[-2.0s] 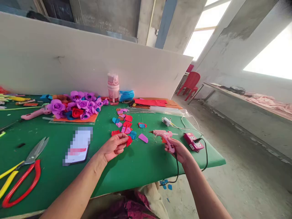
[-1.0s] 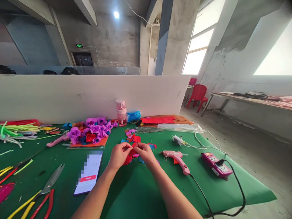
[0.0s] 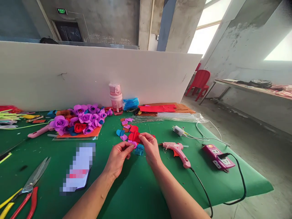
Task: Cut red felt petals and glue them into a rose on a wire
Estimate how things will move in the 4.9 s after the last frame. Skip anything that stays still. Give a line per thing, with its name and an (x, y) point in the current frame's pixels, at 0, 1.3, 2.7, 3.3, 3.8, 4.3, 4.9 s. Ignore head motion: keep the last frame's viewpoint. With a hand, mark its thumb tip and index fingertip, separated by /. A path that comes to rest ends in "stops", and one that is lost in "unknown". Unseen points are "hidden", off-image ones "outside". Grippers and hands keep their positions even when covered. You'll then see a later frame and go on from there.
left hand: (135, 145)/(135, 148) (137, 147)/(136, 147) (136, 146)/(135, 148) (135, 146)/(134, 147) (136, 147)/(135, 148) (134, 145)/(133, 146) (126, 140)/(125, 139)
right hand: (139, 136)/(139, 138) (138, 136)/(138, 139) (137, 136)/(137, 139) (135, 137)/(132, 139) (136, 136)/(133, 139) (130, 143)/(132, 138) (131, 142)/(132, 139)

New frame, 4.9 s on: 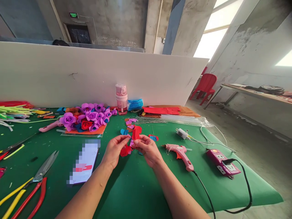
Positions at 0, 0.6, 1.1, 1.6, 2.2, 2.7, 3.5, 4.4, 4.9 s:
right hand: (136, 141)/(137, 138) (134, 143)/(136, 141) (134, 144)/(136, 141) (134, 143)/(137, 140) (133, 144)/(136, 142) (136, 141)/(133, 137) (135, 142)/(133, 138) (134, 144)/(131, 139) (137, 141)/(135, 132)

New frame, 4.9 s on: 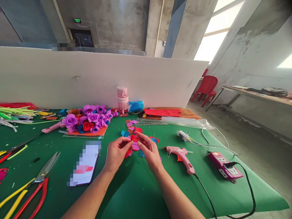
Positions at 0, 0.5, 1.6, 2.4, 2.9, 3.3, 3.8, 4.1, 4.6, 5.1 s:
red felt petal (rose centre): (133, 139) (135, 139) (130, 131) (121, 128) (113, 124) (123, 128) (119, 129) (120, 127) (119, 129) (120, 130)
thin wire stem: (131, 145) (133, 147) (130, 142) (122, 140) (115, 138) (122, 139) (120, 140) stops
left hand: (134, 142)/(132, 143) (135, 144)/(134, 146) (132, 141)/(131, 142) (125, 138)/(123, 138) (116, 133)/(116, 134) (124, 138)/(124, 139) (122, 137)/(122, 138) (120, 135)/(119, 137) (123, 136)/(122, 138) (124, 137)/(123, 138)
right hand: (137, 143)/(136, 133) (134, 146)/(134, 143) (142, 137)/(139, 140) (132, 138)/(131, 138) (148, 131)/(147, 131) (123, 137)/(123, 136) (141, 137)/(140, 144) (144, 138)/(141, 137) (138, 139)/(140, 140) (137, 137)/(138, 140)

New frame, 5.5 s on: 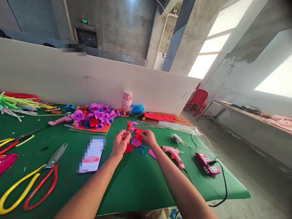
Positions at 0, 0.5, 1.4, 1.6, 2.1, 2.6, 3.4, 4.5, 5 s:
pink hot glue gun: (174, 153) (174, 153) (174, 153) (174, 153) (176, 153) (176, 162) (167, 164) (156, 168) (155, 168)
red felt petal: (139, 137) (140, 142) (145, 164) (143, 166) (142, 166) stops
right hand: (141, 134)/(141, 136) (141, 140)/(140, 143) (183, 159)/(183, 161) (191, 160)/(191, 164) (178, 158)/(182, 162) (182, 167)/(181, 176) (168, 171)/(165, 170) (159, 176)/(155, 173) (158, 177)/(154, 174)

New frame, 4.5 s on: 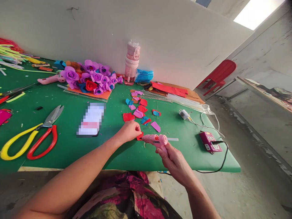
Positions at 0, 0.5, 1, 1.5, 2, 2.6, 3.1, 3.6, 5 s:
right hand: (160, 149)/(155, 145) (158, 149)/(154, 145) (158, 149)/(153, 144) (158, 149)/(153, 144) (159, 149)/(154, 143) (161, 148)/(156, 146) (162, 148)/(159, 148) (163, 149)/(159, 146) (166, 145)/(156, 139)

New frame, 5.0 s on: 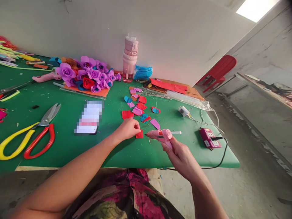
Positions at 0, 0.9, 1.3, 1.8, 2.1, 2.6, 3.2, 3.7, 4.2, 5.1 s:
pink hot glue gun: (161, 136) (172, 137) (178, 126) (172, 118) (179, 124) stops
red felt petal (rose centre): hidden hidden hidden hidden hidden (135, 95) (143, 99) (145, 100) stops
red felt petal: (139, 134) (140, 133) (143, 129) (140, 115) (140, 111) (149, 103) (147, 97) stops
left hand: (139, 130)/(139, 134) (141, 130)/(139, 133) (146, 124)/(140, 125) (145, 112)/(138, 113) (143, 108)/(140, 110) (136, 98)/(136, 99) (144, 106)/(140, 109) (147, 108)/(144, 110) stops
right hand: (165, 142)/(155, 136) (177, 141)/(170, 147) (186, 129)/(182, 134) (177, 114)/(171, 116) (142, 109)/(138, 115) (150, 99)/(145, 103) (150, 99)/(145, 104) (151, 98)/(147, 105) (151, 99)/(148, 107) (149, 99)/(143, 104)

